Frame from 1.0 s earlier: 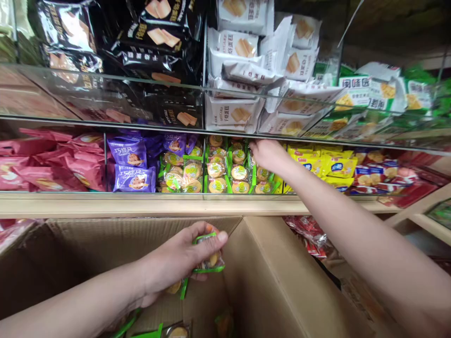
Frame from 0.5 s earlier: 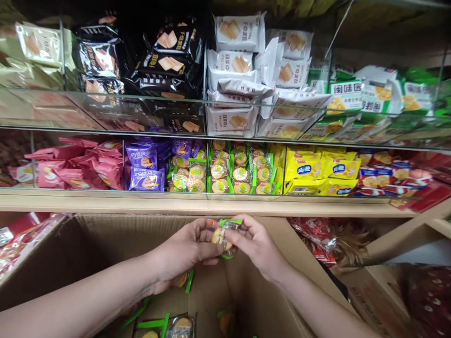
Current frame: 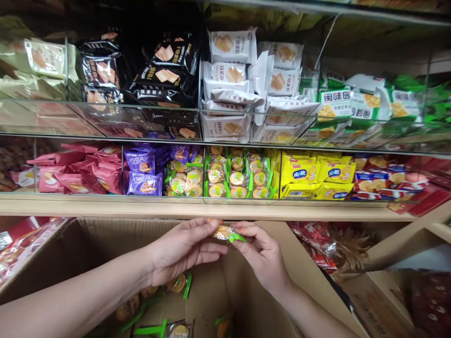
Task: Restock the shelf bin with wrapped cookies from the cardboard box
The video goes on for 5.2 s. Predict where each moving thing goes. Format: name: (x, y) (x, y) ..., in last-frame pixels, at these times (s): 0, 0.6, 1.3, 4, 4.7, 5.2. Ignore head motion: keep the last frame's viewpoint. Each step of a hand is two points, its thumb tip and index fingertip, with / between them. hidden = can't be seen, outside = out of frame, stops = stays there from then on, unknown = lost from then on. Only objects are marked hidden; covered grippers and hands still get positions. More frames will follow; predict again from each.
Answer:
round cookie in green-edged wrapper: (225, 234) (224, 231) (244, 188) hidden hidden hidden
round cookie in green-edged wrapper: hidden hidden hidden (210, 254) (221, 245) (216, 254)
left hand: (220, 222)/(224, 225) (225, 235)/(221, 202) (222, 233)/(217, 215) (212, 256)/(215, 245) (226, 247)/(224, 239) (226, 248)/(224, 246)
right hand: (237, 243)/(236, 236) (241, 249)/(239, 243) (256, 204)/(253, 200) (219, 244)/(215, 238) (230, 238)/(230, 227) (214, 262)/(223, 239)

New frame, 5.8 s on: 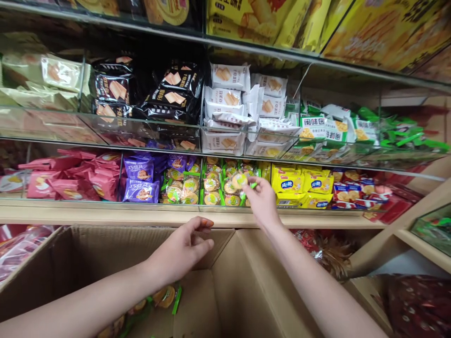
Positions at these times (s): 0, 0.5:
left hand: (217, 242)/(214, 231) (210, 295)/(219, 285)
right hand: (243, 186)/(246, 181) (239, 165)/(239, 164)

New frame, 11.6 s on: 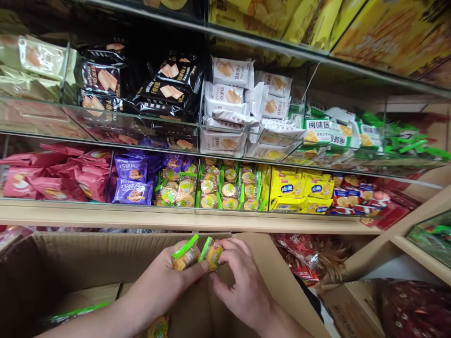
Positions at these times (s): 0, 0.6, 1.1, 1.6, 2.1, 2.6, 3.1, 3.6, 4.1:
round cookie in green-edged wrapper: (186, 255) (196, 284) (195, 286) (194, 287) (189, 264) (208, 243) (199, 254) (209, 263) (198, 291)
left hand: (217, 265)/(209, 260) (217, 294)/(210, 290) unknown
right hand: (219, 273)/(218, 265) (254, 174)/(250, 172) (247, 163)/(244, 150) (251, 164)/(246, 158) (199, 255)/(198, 259) (219, 250)/(216, 251) (219, 249)/(221, 227) (222, 245)/(221, 247) (200, 297)/(202, 262)

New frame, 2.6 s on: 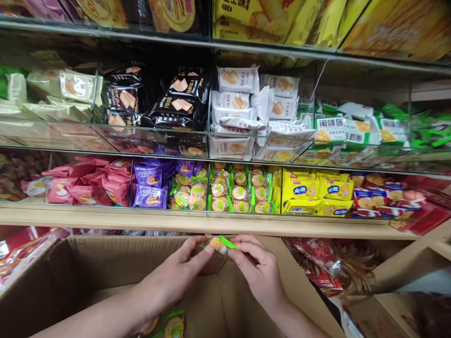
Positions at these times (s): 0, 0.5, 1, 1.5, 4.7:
round cookie in green-edged wrapper: (220, 245) (212, 255) (221, 264) (212, 291) hidden
left hand: (213, 244)/(212, 240) (219, 265)/(210, 230) (225, 284)/(221, 242) (221, 291)/(223, 265) (194, 294)/(206, 265)
right hand: (231, 252)/(228, 253) (231, 251)/(232, 229) (234, 247)/(233, 250) (214, 297)/(214, 263) (190, 328)/(185, 313)

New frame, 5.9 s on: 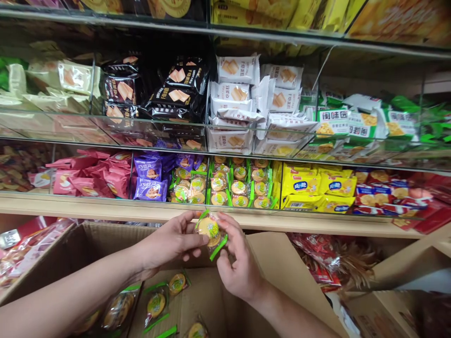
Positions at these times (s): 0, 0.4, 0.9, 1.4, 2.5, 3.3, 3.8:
round cookie in green-edged wrapper: (210, 232) (210, 226) (212, 230) (207, 232) (209, 249) (207, 230) (237, 185)
left hand: (214, 236)/(211, 222) (207, 222)/(206, 218) (212, 233)/(203, 227) (211, 233)/(199, 228) (214, 252)/(203, 244) (211, 229)/(205, 221) (215, 238)/(209, 224)
right hand: (222, 253)/(219, 223) (224, 233)/(231, 218) (222, 234)/(227, 219) (237, 195)/(237, 187) (239, 182)/(239, 173) (222, 224)/(221, 206) (238, 194)/(239, 180)

